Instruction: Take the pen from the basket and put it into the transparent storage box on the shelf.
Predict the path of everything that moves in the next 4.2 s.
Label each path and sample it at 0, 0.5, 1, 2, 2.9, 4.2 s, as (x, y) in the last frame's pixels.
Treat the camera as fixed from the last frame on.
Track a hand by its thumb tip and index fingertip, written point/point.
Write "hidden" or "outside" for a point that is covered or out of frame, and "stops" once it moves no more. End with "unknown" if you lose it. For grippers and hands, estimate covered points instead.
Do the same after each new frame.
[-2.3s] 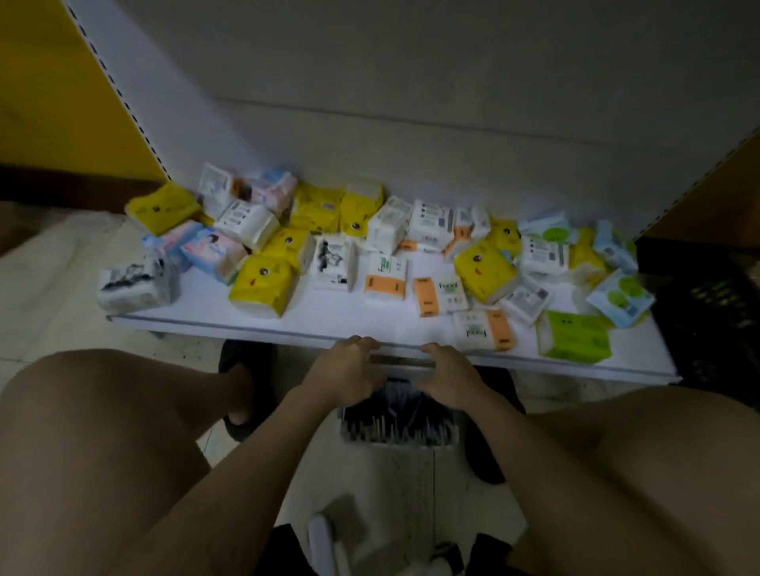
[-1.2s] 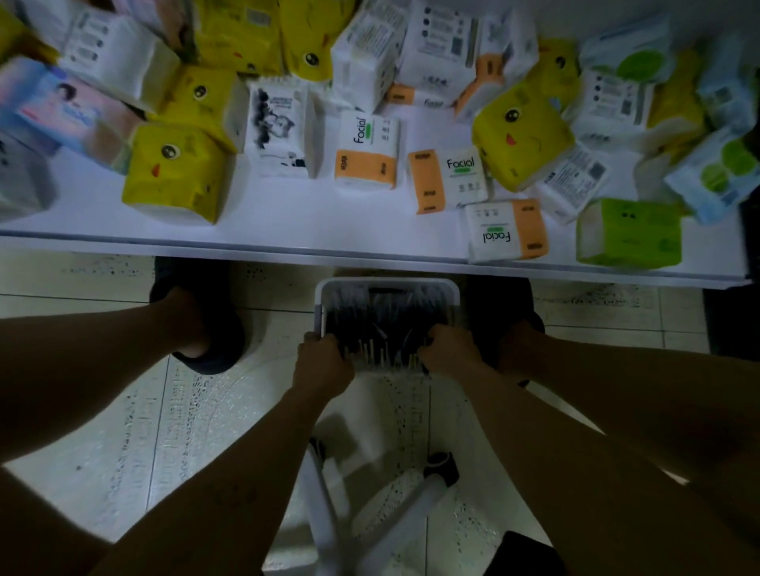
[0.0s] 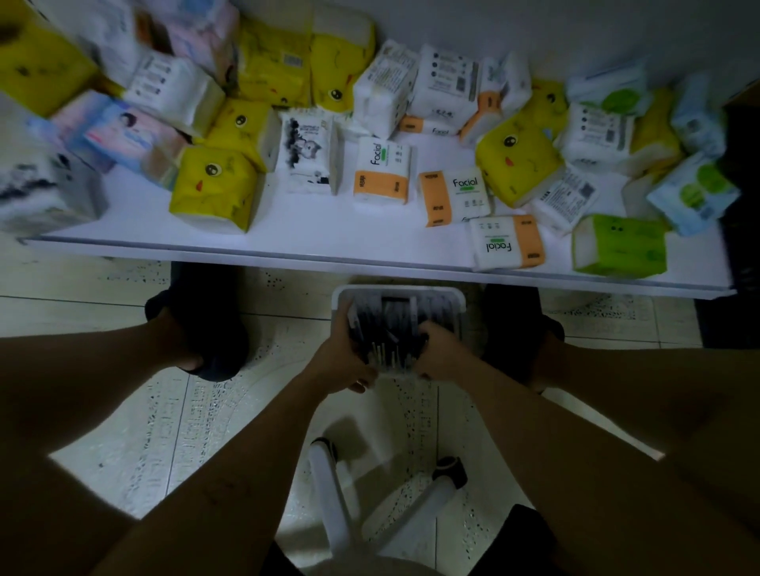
black pen with clear cap: hidden (375, 362) (366, 327) hidden hidden hidden
black pen with clear cap: (414, 325) (411, 323) (421, 299) hidden hidden hidden
left hand: (377, 375)/(346, 293) (359, 318)/(361, 302) (369, 244)/(367, 218) unknown
right hand: (407, 364)/(410, 344) (403, 336)/(404, 322) (405, 269)/(428, 198) unknown

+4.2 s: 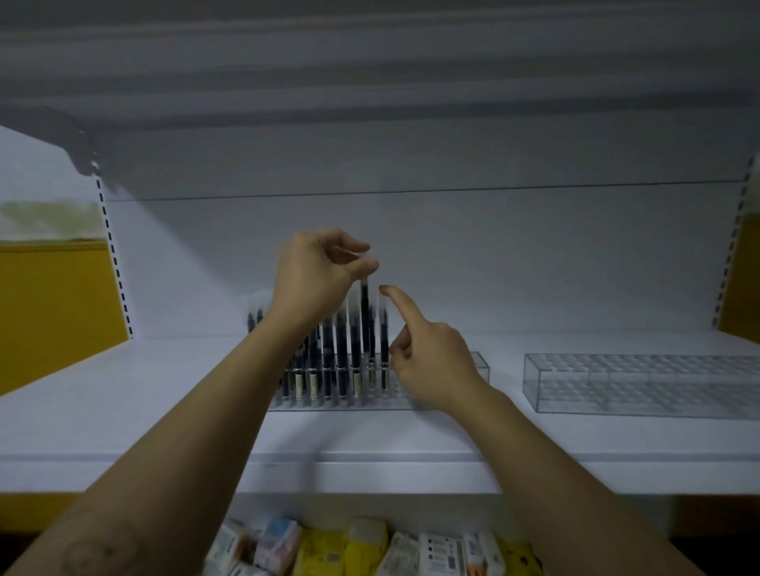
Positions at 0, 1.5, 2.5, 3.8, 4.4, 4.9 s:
black pen with clear cap: (365, 311) (367, 345) hidden hidden hidden hidden
left hand: (378, 256)/(370, 248) (367, 415)/(365, 370) outside outside outside outside
right hand: (392, 349)/(382, 279) (400, 424)/(394, 365) outside outside outside outside

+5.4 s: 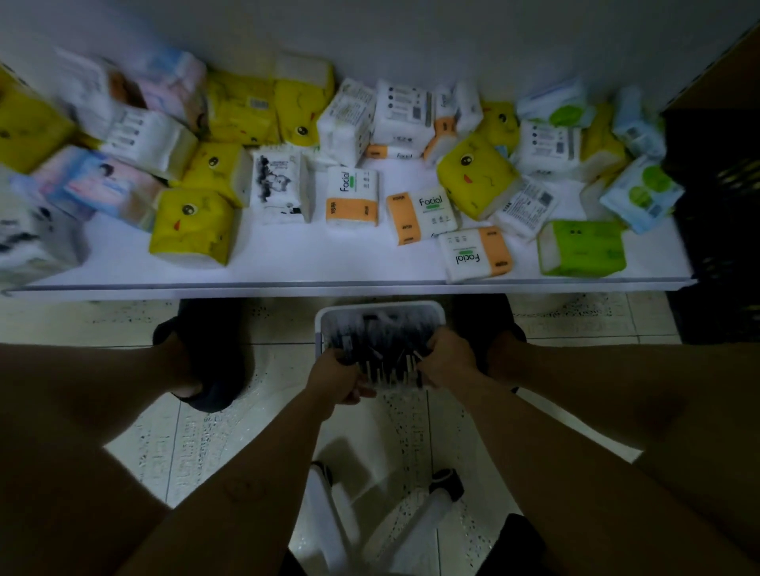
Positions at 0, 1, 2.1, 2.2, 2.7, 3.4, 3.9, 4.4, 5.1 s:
left hand: (359, 369)/(367, 363) (330, 287)/(350, 275) unknown
right hand: (423, 358)/(428, 355) (421, 293)/(404, 294) unknown

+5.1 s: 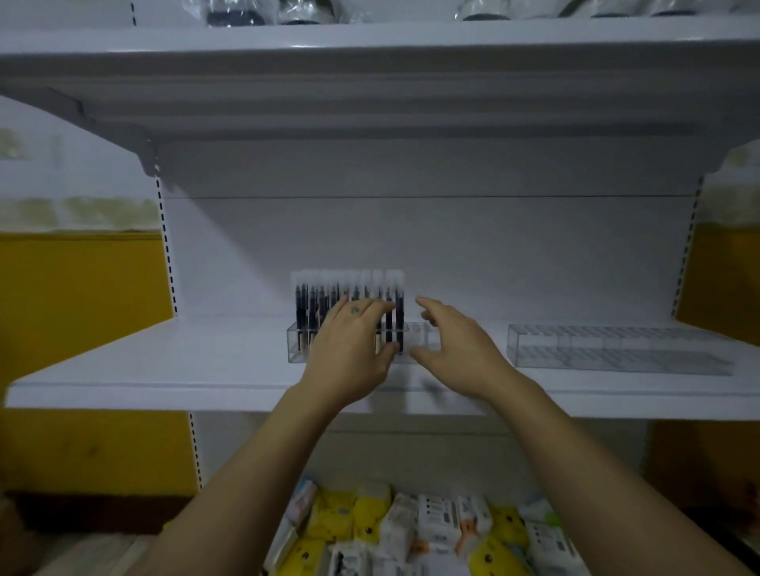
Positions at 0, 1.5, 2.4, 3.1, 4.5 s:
left hand: (398, 337)/(394, 295) outside outside outside outside
right hand: (408, 343)/(416, 289) outside outside outside outside

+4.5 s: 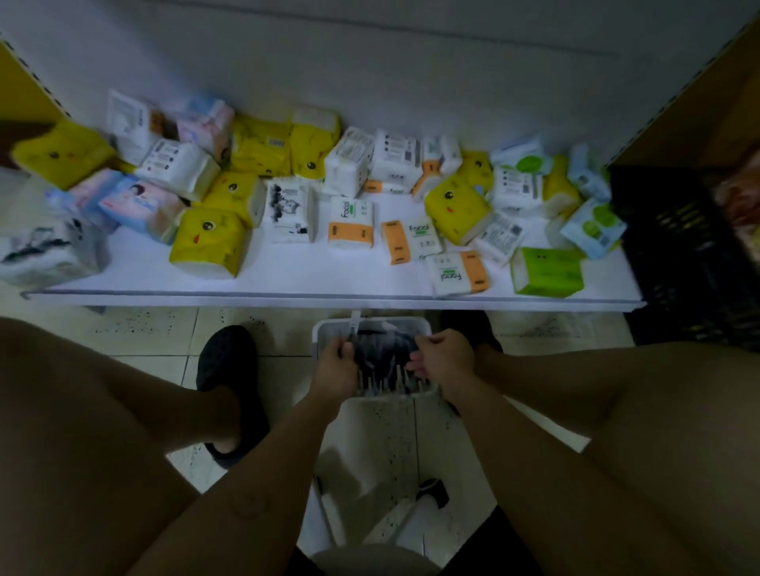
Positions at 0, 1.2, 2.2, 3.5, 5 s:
black pen with clear cap: (351, 341) (390, 57) hidden hidden outside
black pen with clear cap: (406, 342) (498, 8) hidden outside outside
left hand: (347, 344)/(358, 346) outside unknown
right hand: (420, 339)/(421, 343) (540, 5)/(474, 17) unknown

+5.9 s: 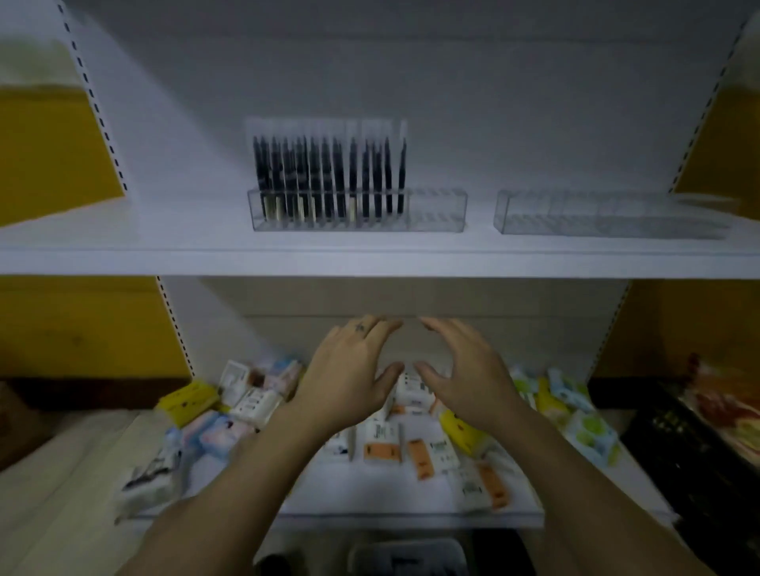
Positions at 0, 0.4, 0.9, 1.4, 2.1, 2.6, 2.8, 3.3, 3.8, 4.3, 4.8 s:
black pen with clear cap: hidden hidden hidden hidden hidden hidden hidden hidden (403, 538) (401, 483) (403, 410)
black pen with clear cap: hidden hidden hidden hidden hidden hidden hidden (419, 574) (445, 524) (443, 474) (442, 407)
left hand: (405, 361)/(399, 320) (405, 472)/(394, 428) (415, 558)/(406, 526) outside outside outside outside outside (396, 557)/(407, 557) (395, 501)/(407, 501) (403, 423)/(403, 410)
right hand: (413, 358)/(418, 313) (414, 483)/(420, 436) outside/(440, 574) outside outside outside outside (429, 559)/(439, 572) (468, 528)/(465, 531) (459, 495)/(443, 506) (443, 434)/(429, 438)

